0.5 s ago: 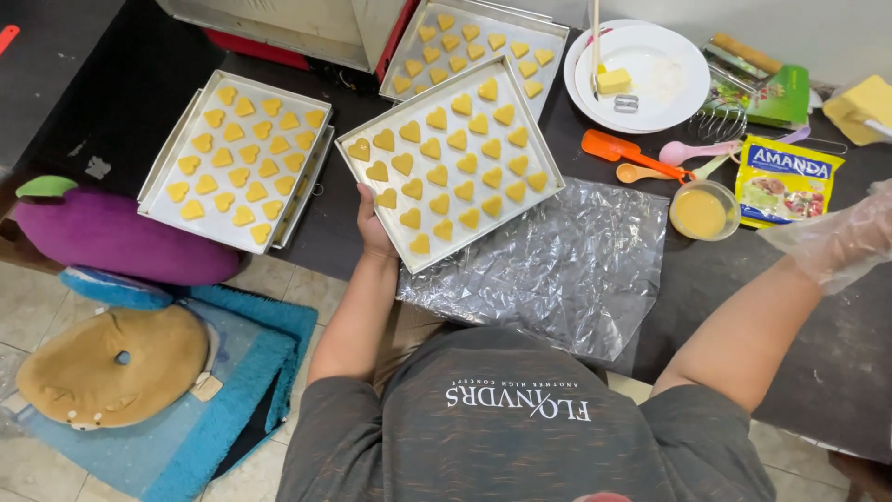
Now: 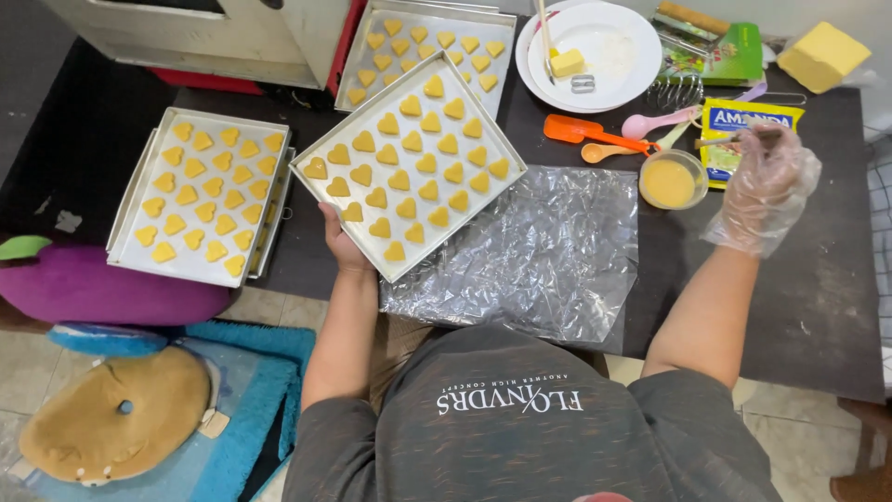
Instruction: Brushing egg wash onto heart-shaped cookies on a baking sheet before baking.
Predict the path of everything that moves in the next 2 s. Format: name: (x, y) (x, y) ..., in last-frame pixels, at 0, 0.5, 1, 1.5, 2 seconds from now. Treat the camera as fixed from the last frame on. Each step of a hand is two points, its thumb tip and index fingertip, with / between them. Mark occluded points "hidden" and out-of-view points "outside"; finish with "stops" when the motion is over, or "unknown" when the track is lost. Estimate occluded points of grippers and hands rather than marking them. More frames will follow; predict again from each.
small thin egg wash brush: (725, 139) (708, 157) (709, 154) (708, 158) (703, 161)
right hand: (751, 122)/(751, 133) (720, 141)/(721, 144) (727, 144)/(724, 148) (729, 134)/(734, 149) (718, 136)/(732, 151)

